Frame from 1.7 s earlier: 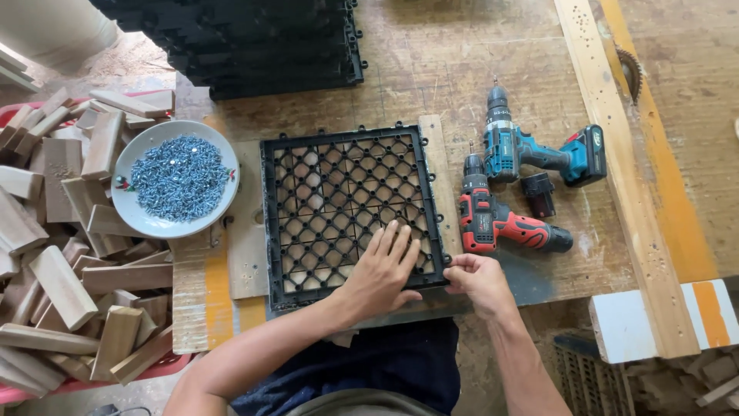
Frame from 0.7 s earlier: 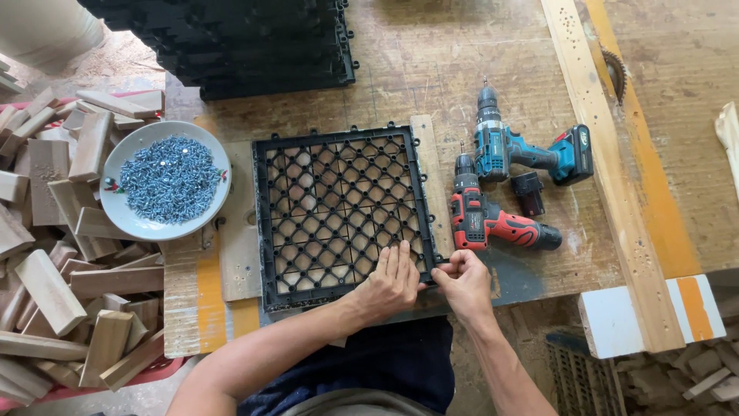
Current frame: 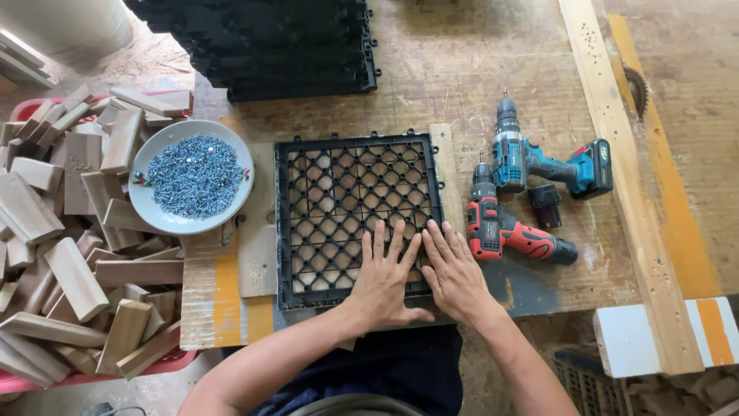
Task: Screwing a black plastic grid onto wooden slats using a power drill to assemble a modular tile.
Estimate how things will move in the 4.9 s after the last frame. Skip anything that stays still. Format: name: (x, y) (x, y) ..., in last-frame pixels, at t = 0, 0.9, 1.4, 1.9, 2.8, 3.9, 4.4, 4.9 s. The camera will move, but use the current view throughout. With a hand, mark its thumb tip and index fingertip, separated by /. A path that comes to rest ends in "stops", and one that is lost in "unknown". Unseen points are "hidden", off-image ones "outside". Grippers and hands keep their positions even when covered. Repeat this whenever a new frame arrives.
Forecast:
red and black cordless drill: (505, 231) (505, 231) (505, 231) (505, 231) (500, 219) (425, 190) (444, 186) (489, 112)
left hand: (432, 320)/(418, 236) (394, 241)/(364, 168) (374, 222)/(349, 161) (364, 234)/(344, 164) (211, 162)/(208, 164) (325, 162)/(332, 170) (340, 163)/(348, 173) (401, 197)/(389, 149)
right hand: (424, 266)/(425, 231) (385, 194)/(401, 150) (385, 194)/(402, 150) (362, 210)/(371, 165) (507, 244)/(513, 191) (407, 220)/(409, 207) (432, 213)/(435, 203) (482, 149)/(488, 141)

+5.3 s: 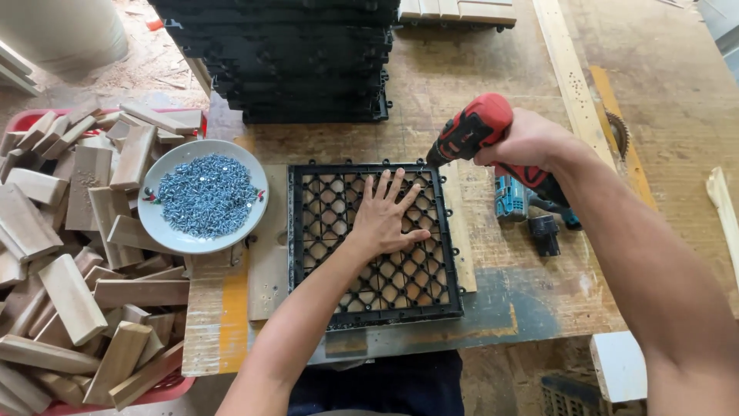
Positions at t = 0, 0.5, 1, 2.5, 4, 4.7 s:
red and black cordless drill: (484, 136) (472, 128) (461, 140) (380, 253) (432, 134) (410, 131)
small metal screw: hidden hidden hidden (300, 192) (378, 168) hidden
left hand: (431, 237)/(417, 187) (432, 235)/(417, 186) (434, 233)/(416, 187) (289, 193)/(287, 183) (383, 210)/(367, 173) (383, 211)/(367, 172)
right hand: (474, 166)/(482, 158) (471, 161)/(473, 157) (469, 167)/(477, 154) (380, 271)/(373, 222) (437, 165)/(443, 151) (421, 159)/(430, 147)

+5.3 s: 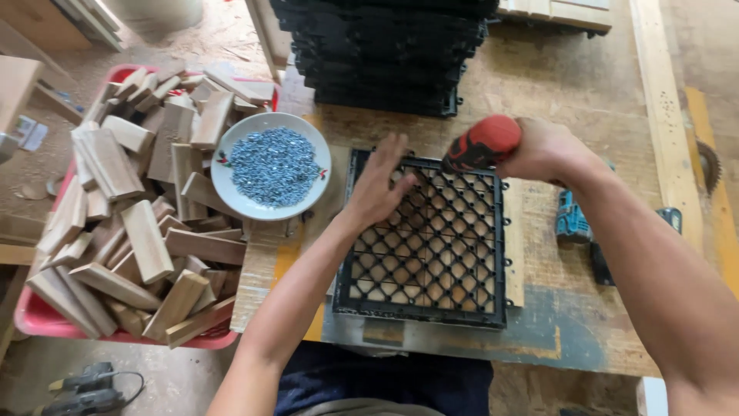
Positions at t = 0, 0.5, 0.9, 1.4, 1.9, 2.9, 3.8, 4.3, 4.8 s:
red and black cordless drill: (490, 147) (470, 202) (522, 220) (566, 236) (584, 238) (599, 189) (564, 182) (554, 183) (558, 194)
small metal screw: hidden hidden (394, 177) (443, 189) (454, 191) (509, 205) hidden hidden hidden
left hand: (405, 176)/(396, 141) (282, 159)/(284, 159) (384, 178)/(387, 175) (437, 185)/(439, 189) (448, 183)/(450, 189) (484, 248)/(472, 197) (482, 248)/(472, 194) (482, 248)/(472, 195) (448, 207)/(438, 161)
right hand: (494, 180)/(504, 153) (454, 233)/(465, 215) (487, 245)/(500, 221) (537, 261)/(545, 241) (546, 259)/(559, 244) (587, 226)/(591, 214) (564, 211)/(571, 200) (557, 216)/(568, 194) (567, 226)/(570, 210)

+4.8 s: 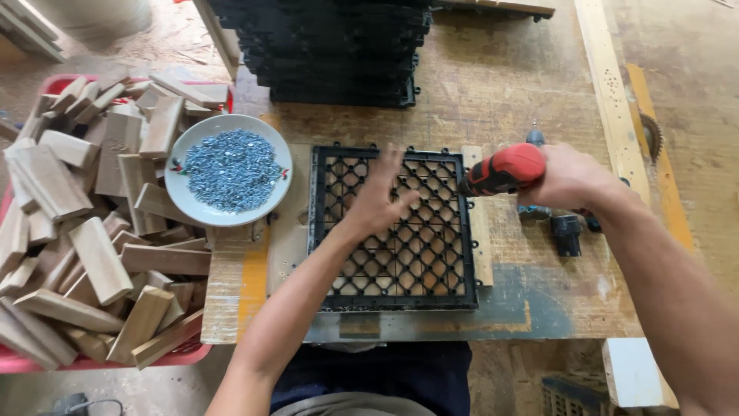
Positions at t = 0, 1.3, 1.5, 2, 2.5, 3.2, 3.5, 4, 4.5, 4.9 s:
red and black cordless drill: (513, 172) (436, 242) (446, 244) (518, 240) (558, 208) (516, 185) (515, 196) (528, 225) (440, 239) (453, 246)
small metal screw: hidden (328, 203) (339, 206) (404, 204) (471, 220) hidden hidden hidden hidden hidden
small metal screw: hidden hidden hidden hidden hidden hidden hidden (394, 193) (333, 217) (349, 224)
left hand: (411, 195)/(398, 150) (319, 201)/(324, 199) (331, 201)/(337, 200) (383, 221)/(387, 204) (427, 206)/(451, 204) (433, 207)/(445, 213) (435, 208)/(447, 212) (394, 196)/(390, 187) (325, 216)/(324, 209) (343, 218)/(344, 218)
right hand: (523, 202)/(525, 187) (412, 275)/(418, 263) (421, 270)/(428, 253) (499, 268)/(506, 253) (559, 234)/(559, 224) (521, 218)/(530, 194) (521, 224)/(528, 201) (517, 253)/(520, 236) (423, 270)/(429, 250) (443, 275)/(444, 261)

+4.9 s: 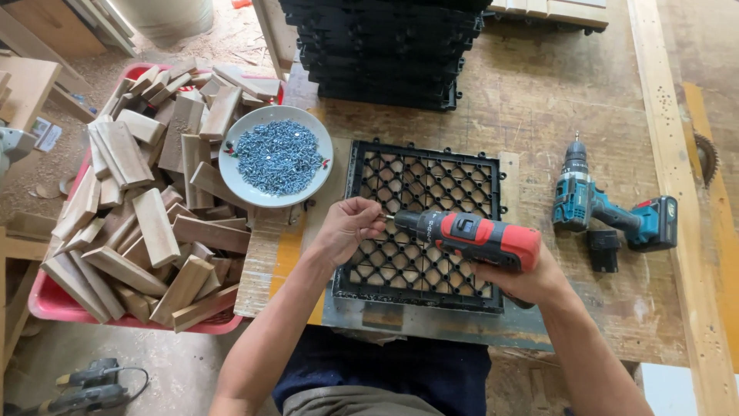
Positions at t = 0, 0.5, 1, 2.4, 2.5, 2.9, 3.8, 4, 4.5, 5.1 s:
red and black cordless drill: (485, 243) (599, 239) (584, 229) (548, 213) (537, 215) (517, 224) (465, 236) (467, 246) (503, 261) (579, 250)
small metal screw: (383, 215) (493, 224) hidden hidden hidden hidden hidden hidden hidden hidden
small metal screw: hidden hidden hidden hidden hidden (272, 135) (336, 165) (374, 185) (416, 194) (481, 233)
left hand: (378, 209)/(379, 209) (485, 243)/(480, 204) (494, 266)/(487, 211) (293, 167)/(289, 162) (294, 167)/(290, 163) (277, 133)/(280, 137) (326, 164)/(338, 168) (367, 174)/(378, 183) (412, 186)/(419, 196) (480, 265)/(473, 201)
right hand: (473, 270)/(474, 257) (581, 268)/(599, 259) (585, 259)/(594, 252) (539, 244)/(553, 233) (524, 244)/(540, 236) (494, 250)/(501, 235) (436, 257)/(450, 249) (446, 265)/(455, 265) (479, 275)/(485, 269) (573, 276)/(585, 270)

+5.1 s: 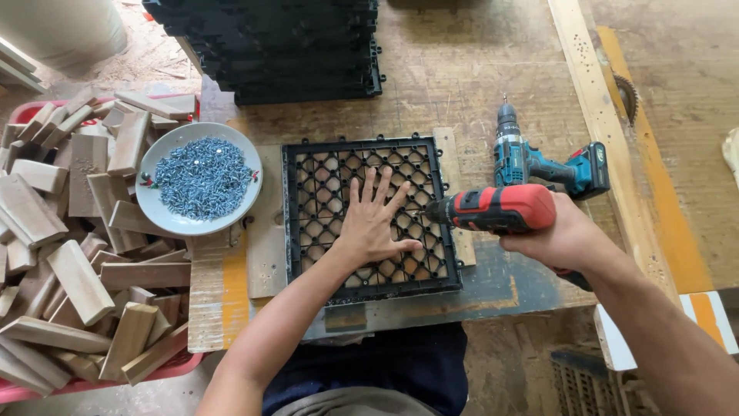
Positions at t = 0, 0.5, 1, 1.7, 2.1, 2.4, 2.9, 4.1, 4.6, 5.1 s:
red and black cordless drill: (508, 213) (487, 198) (471, 198) (451, 208) (471, 167) (405, 182) (378, 203) (362, 225) (393, 121) (371, 104)
small metal screw: hidden hidden hidden hidden hidden hidden hidden (274, 187) (310, 146) hidden
left hand: (424, 245)/(408, 180) (422, 248)/(408, 184) (423, 248)/(407, 183) (421, 248)/(406, 183) (261, 177)/(251, 156) (205, 175)/(207, 176) (210, 179)/(212, 179) (264, 179)/(266, 176) (350, 207)/(327, 170) (350, 207)/(329, 171)
right hand: (507, 239)/(516, 231) (492, 231)/(499, 217) (472, 231)/(489, 214) (477, 223)/(461, 208) (472, 202)/(476, 188) (387, 223)/(397, 203) (357, 240)/(372, 226) (347, 246)/(354, 249) (390, 157)/(395, 144) (381, 142)/(387, 128)

